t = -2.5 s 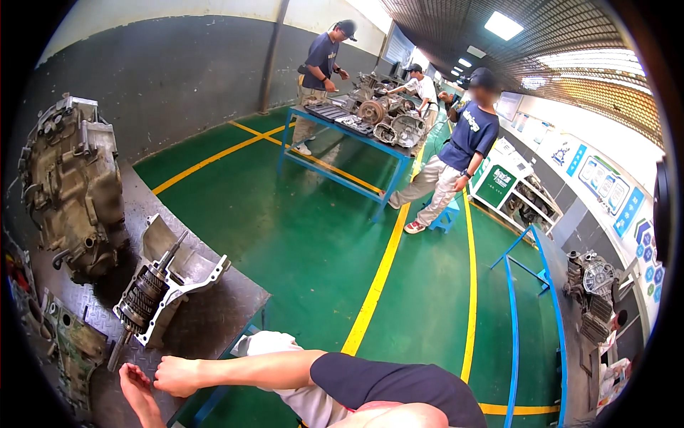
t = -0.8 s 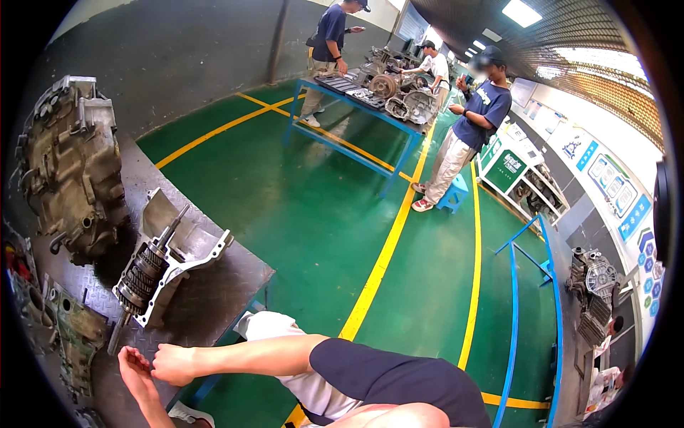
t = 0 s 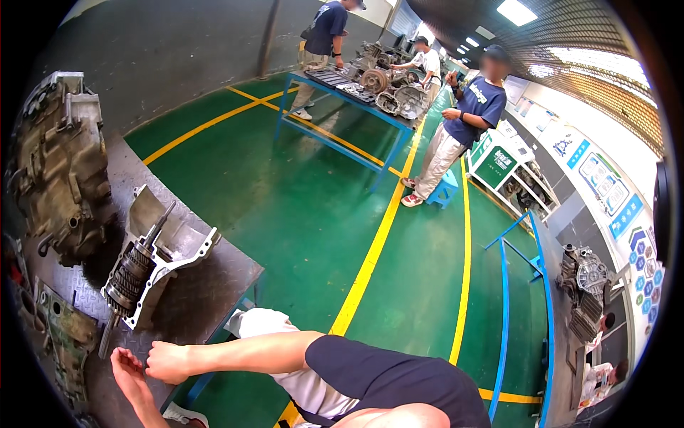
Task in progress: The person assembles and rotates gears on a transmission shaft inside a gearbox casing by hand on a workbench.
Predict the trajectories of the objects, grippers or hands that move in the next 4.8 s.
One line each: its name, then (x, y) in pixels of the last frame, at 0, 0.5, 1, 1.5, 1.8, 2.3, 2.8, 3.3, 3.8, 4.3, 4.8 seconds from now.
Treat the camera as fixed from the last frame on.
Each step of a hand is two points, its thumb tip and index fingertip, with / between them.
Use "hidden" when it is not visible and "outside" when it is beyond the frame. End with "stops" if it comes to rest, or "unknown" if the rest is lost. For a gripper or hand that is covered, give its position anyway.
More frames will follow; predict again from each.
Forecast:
left hand: (113, 349)/(121, 351) (113, 347)/(122, 350) (113, 348)/(121, 350) (113, 348)/(121, 351) (112, 350)/(120, 353) (113, 348)/(121, 351) (121, 345)/(132, 349) (121, 345)/(132, 348) (125, 348)/(131, 346) (121, 351)/(128, 350) (112, 341)/(102, 337)
right hand: (166, 376)/(162, 372) (163, 374)/(160, 369) (162, 375)/(160, 371) (164, 372)/(162, 369) (164, 374)/(161, 371) (166, 374)/(163, 370) (167, 367)/(166, 365) (157, 357)/(155, 354) (125, 303)/(112, 286) (130, 290)/(123, 273) (130, 293)/(125, 274)

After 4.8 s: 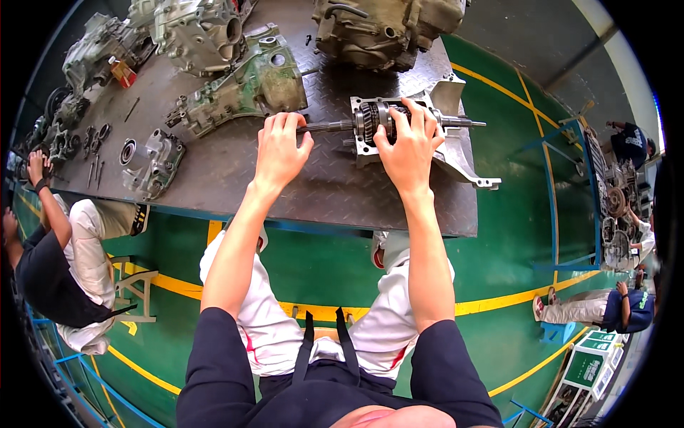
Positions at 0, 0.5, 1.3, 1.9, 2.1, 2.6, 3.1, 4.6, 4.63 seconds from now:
left hand: (306, 134)/(300, 122) (316, 136)/(307, 127) (329, 131)/(320, 127) (326, 131)/(319, 128) (325, 130)/(323, 130) (330, 136)/(325, 133) (319, 126)/(317, 123) stops
right hand: (382, 130)/(394, 115) (382, 139)/(386, 112) (379, 136)/(380, 105) (365, 116)/(363, 106) (366, 120)/(366, 108) (361, 121)/(365, 98) (355, 120)/(363, 102) (392, 129)/(388, 108) (392, 128)/(388, 108)

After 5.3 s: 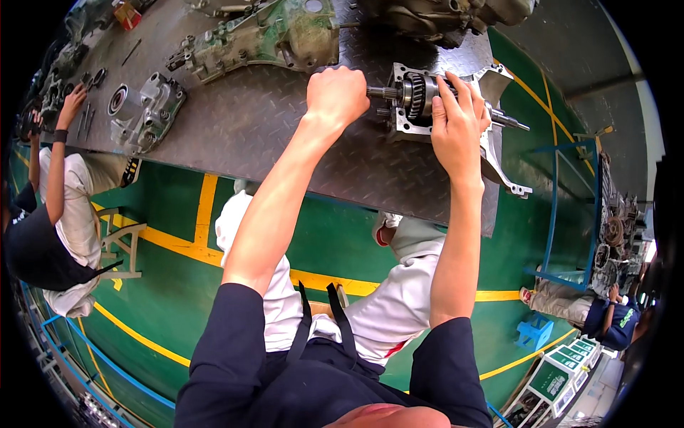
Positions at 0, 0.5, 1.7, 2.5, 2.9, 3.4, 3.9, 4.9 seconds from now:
left hand: (354, 96)/(346, 93) (360, 95)/(355, 92) (366, 92)/(367, 93) (351, 91)/(350, 89) (350, 91)/(347, 89) (350, 95)/(344, 93) (356, 99)/(347, 95) (352, 93)/(349, 93)
right hand: (437, 100)/(440, 81) (438, 114)/(445, 81) (439, 120)/(444, 81) (441, 113)/(444, 91) (434, 115)/(441, 86) (435, 115)/(441, 86) (443, 109)/(443, 85) (437, 113)/(438, 88)

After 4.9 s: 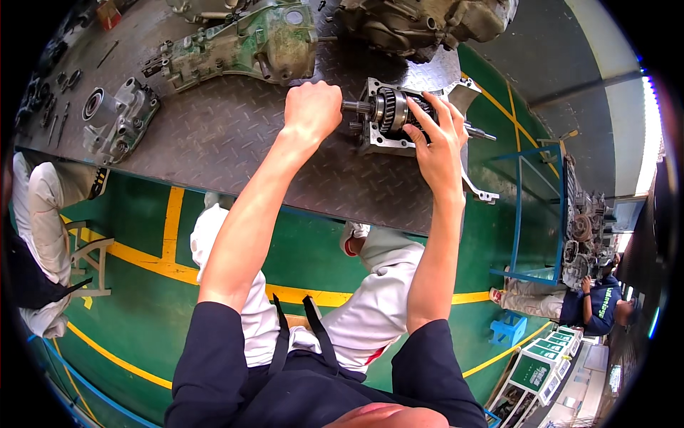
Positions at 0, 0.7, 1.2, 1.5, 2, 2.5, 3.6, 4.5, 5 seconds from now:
right hand: (409, 127)/(411, 103) (406, 132)/(412, 102) (391, 131)/(401, 98) (388, 132)/(400, 97) (387, 130)/(401, 96) (378, 132)/(399, 93) (395, 130)/(405, 99) (401, 126)/(406, 103) (403, 121)/(407, 101)

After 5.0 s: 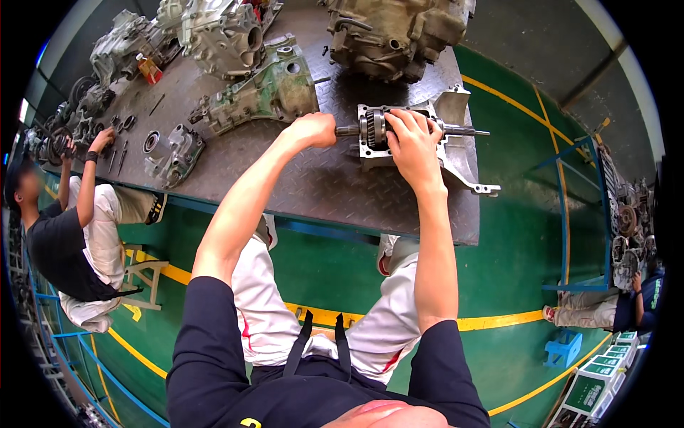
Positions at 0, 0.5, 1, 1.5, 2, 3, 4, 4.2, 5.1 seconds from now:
left hand: (331, 139)/(321, 134) (327, 143)/(321, 139) (336, 124)/(323, 127) (333, 144)/(316, 144) (332, 137)/(329, 129) (323, 134)/(320, 127) (328, 147)/(315, 143) (327, 138)/(321, 128) (341, 136)/(336, 125)

